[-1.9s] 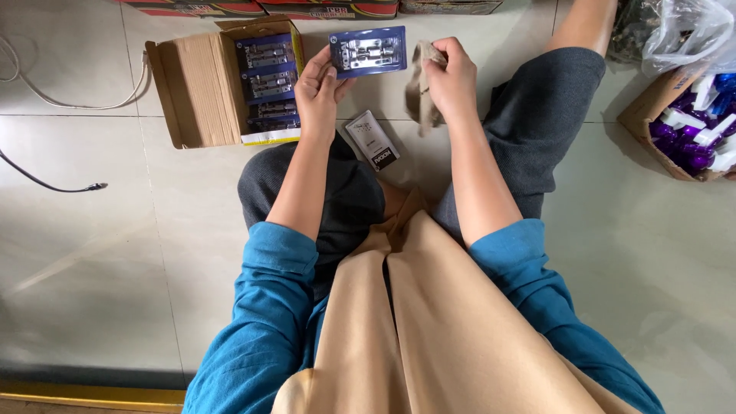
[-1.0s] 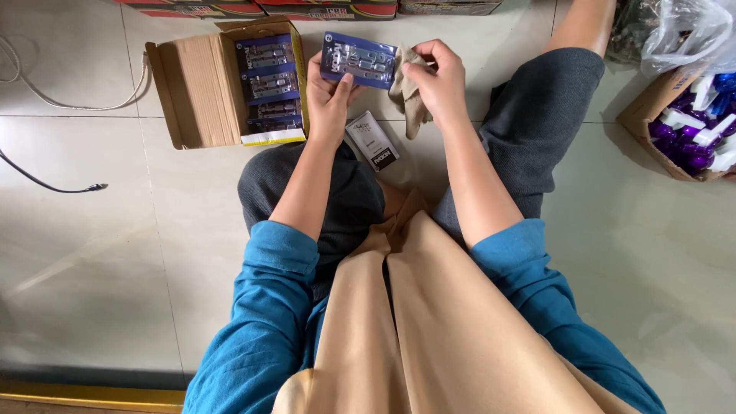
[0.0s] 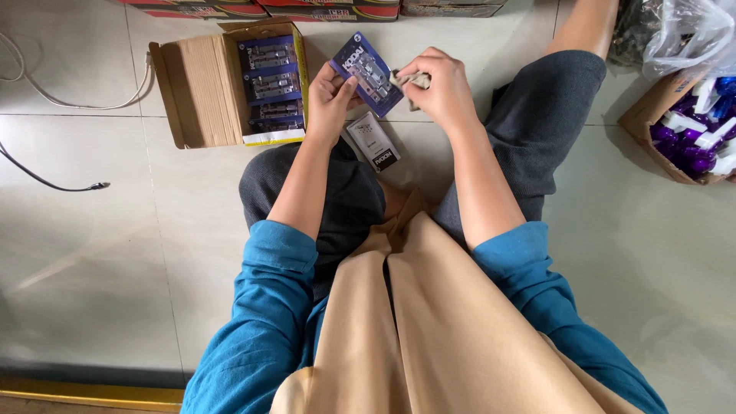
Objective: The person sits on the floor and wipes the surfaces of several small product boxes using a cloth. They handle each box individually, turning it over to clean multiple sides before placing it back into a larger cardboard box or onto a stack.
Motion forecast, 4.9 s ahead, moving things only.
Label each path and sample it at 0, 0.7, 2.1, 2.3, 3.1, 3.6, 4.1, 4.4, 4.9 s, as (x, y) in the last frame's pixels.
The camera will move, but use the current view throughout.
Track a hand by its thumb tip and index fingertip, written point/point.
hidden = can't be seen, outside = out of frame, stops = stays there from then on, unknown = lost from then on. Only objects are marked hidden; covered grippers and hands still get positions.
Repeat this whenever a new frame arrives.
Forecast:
blue Kodai bolt packet: (367, 75) (375, 81) (384, 98) (368, 86) (266, 91) (267, 94) (275, 97) (278, 101) (277, 94)
beige wiping cloth: (414, 84) (413, 86) (426, 68) (438, 97) (393, 124) stops
left hand: (354, 76)/(354, 64) (363, 82)/(363, 66) (371, 94)/(377, 80) (359, 87)/(365, 73) (261, 107)/(260, 100) (281, 103)/(213, 99) (277, 112)/(277, 76) (275, 108)/(283, 86) (278, 113)/(279, 97)
right hand: (407, 83)/(398, 77) (403, 86)/(394, 80) (414, 65)/(406, 62) (386, 104)/(376, 107) (382, 116)/(372, 113) stops

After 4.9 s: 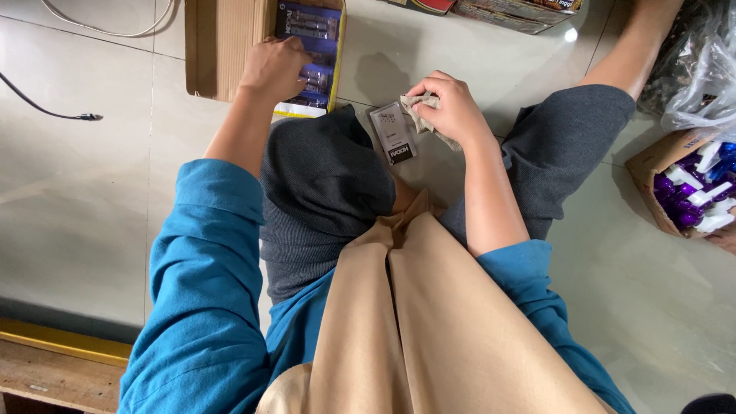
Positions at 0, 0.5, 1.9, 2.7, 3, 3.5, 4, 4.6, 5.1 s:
blue Kodai bolt packet: (392, 133) (392, 133) (423, 79) (425, 68) (428, 73) (410, 63) (397, 48) (419, 63) (418, 60)
beige wiping cloth: (422, 116) (451, 114) (454, 74) (481, 96) (494, 90) (472, 96) (466, 103) (479, 105) (468, 104)
left hand: (303, 80)/(308, 63) (382, 128)/(403, 105) (407, 86)/(418, 74) (415, 105)/(421, 55) (420, 111)/(422, 55) (392, 70)/(402, 41) (388, 77)/(381, 33) (407, 97)/(410, 37) (407, 99)/(408, 39)
right hand: (417, 105)/(408, 100) (446, 91)/(437, 84) (441, 65)/(443, 56) (430, 86)/(413, 85) (444, 80)/(425, 79) (419, 97)/(400, 97) (414, 100)/(396, 100) (437, 79)/(412, 74) (416, 90)/(396, 89)

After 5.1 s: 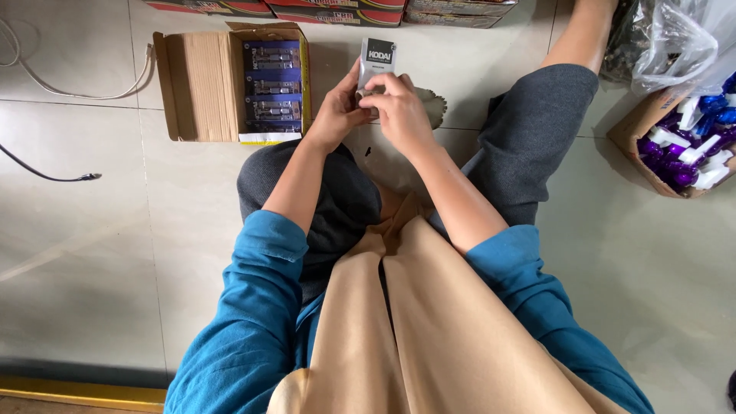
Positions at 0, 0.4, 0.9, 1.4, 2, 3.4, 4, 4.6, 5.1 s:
blue Kodai bolt packet: (376, 75) (379, 83) (372, 93) (365, 114) (362, 109) (364, 99) (359, 102) (335, 99) (325, 93)
beige wiping cloth: (431, 107) (412, 128) (405, 123) (440, 108) (388, 80) (398, 127) (372, 145) (423, 133) (392, 149)
left hand: (373, 112)/(363, 57) (377, 120)/(368, 58) (358, 94)/(370, 76) (374, 110)/(384, 97) (363, 93)/(379, 77) (352, 73)/(374, 62) (360, 77)/(370, 60) (308, 68)/(318, 45) (290, 67)/(302, 43)
right hand: (379, 102)/(361, 104) (410, 81)/(391, 76) (400, 85)/(396, 71) (398, 80)/(377, 73) (404, 86)/(384, 83) (390, 90)/(382, 80) (369, 104)/(362, 89) (367, 136)/(355, 145) (373, 107)/(361, 107)

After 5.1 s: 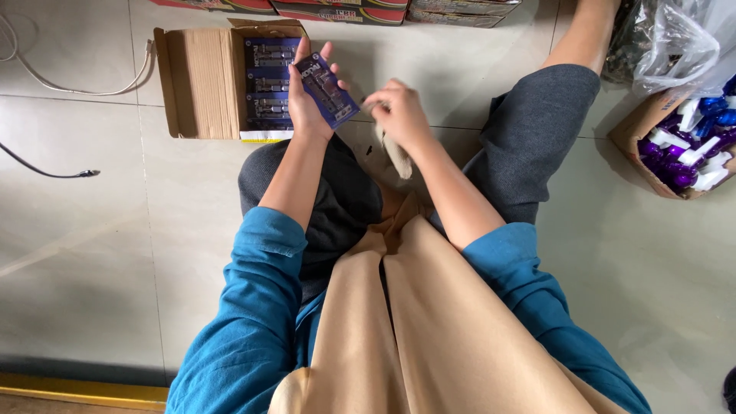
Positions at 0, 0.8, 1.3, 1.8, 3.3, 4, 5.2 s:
blue Kodai bolt packet: (327, 90) (345, 91) (327, 83) (321, 85) (341, 86) (343, 102) (246, 66)
beige wiping cloth: (393, 147) (388, 139) (400, 149) (396, 144) (387, 150) (403, 128) (327, 108)
left hand: (291, 63)/(304, 39) (321, 59)/(342, 38) (295, 60)/(311, 36) (282, 64)/(298, 45) (324, 62)/(334, 35) (336, 74)/(343, 42) (261, 77)/(246, 62)
right hand: (375, 104)/(363, 104) (373, 97)/(358, 86) (374, 113)/(368, 121) (384, 96)/(372, 96) (367, 112)/(359, 102) (409, 89)/(397, 80) (284, 68)/(296, 79)

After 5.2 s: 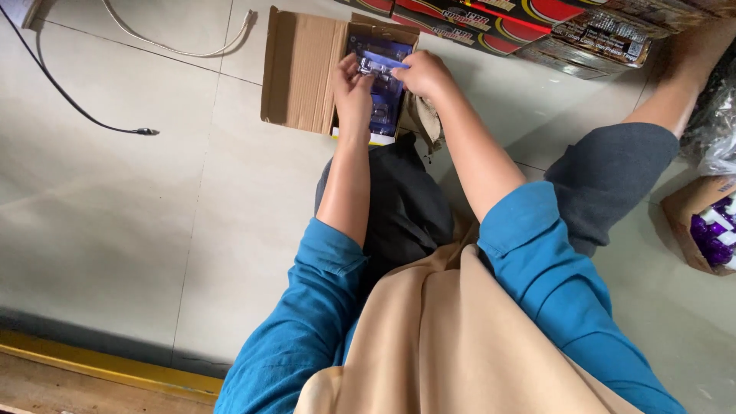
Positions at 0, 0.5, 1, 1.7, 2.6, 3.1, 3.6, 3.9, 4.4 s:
blue Kodai bolt packet: (381, 64) (374, 73) (373, 78) (390, 107) (390, 107) hidden hidden hidden hidden
beige wiping cloth: (424, 120) (418, 115) (451, 149) (490, 211) (444, 142) (421, 130) (429, 119) (419, 103) (418, 103)
yellow cardboard bolt box: (368, 85) (368, 85) (368, 85) (353, 73) (351, 98) (346, 95) stops
left hand: (369, 74)/(353, 54) (398, 104)/(383, 70) (405, 109)/(377, 69) (309, 98)/(286, 109) (285, 98)/(266, 75) (294, 124)/(287, 110) (336, 145)/(322, 121) (332, 152)/(322, 134) (330, 154)/(327, 144)
right hand: (393, 70)/(402, 84) (391, 67)/(400, 65) (432, 91)/(430, 87) (484, 184)/(482, 158) (422, 100)/(416, 65) (415, 71)/(401, 67) (405, 84)/(400, 79) (402, 90)/(402, 84) (410, 96)/(406, 93)

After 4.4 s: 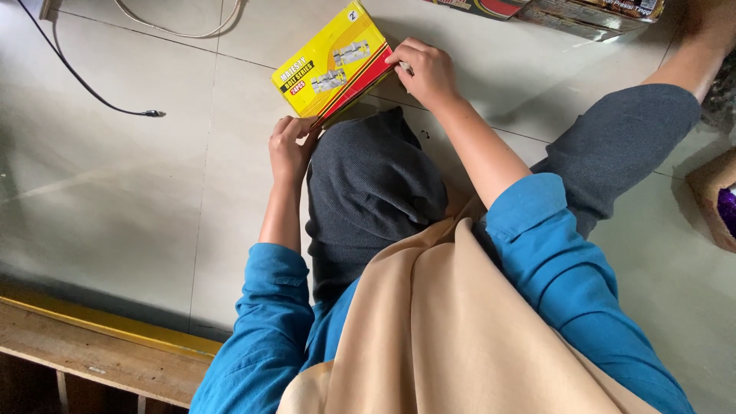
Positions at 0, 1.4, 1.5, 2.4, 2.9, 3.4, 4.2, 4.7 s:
beige wiping cloth: (406, 71) (420, 119) (420, 122) (527, 95) (569, 99) (561, 97) (565, 119) (530, 122)
yellow cardboard bolt box: (333, 64) (363, 44) (364, 43) (495, 128) (499, 123) (487, 115) (520, 134) (489, 94)
left hand: (319, 129)/(314, 118) (311, 54)/(303, 47) (321, 50)/(293, 31) (457, 113)/(446, 92) (474, 124)/(448, 100) (465, 118)/(430, 95) (495, 155)/(475, 104) (462, 118)/(429, 102)
right hand: (397, 65)/(392, 61) (413, 79)/(423, 46) (419, 83)/(430, 49) (506, 107)/(547, 79) (563, 122)/(576, 91) (555, 123)/(570, 95) (598, 102)/(577, 104) (549, 113)/(535, 110)

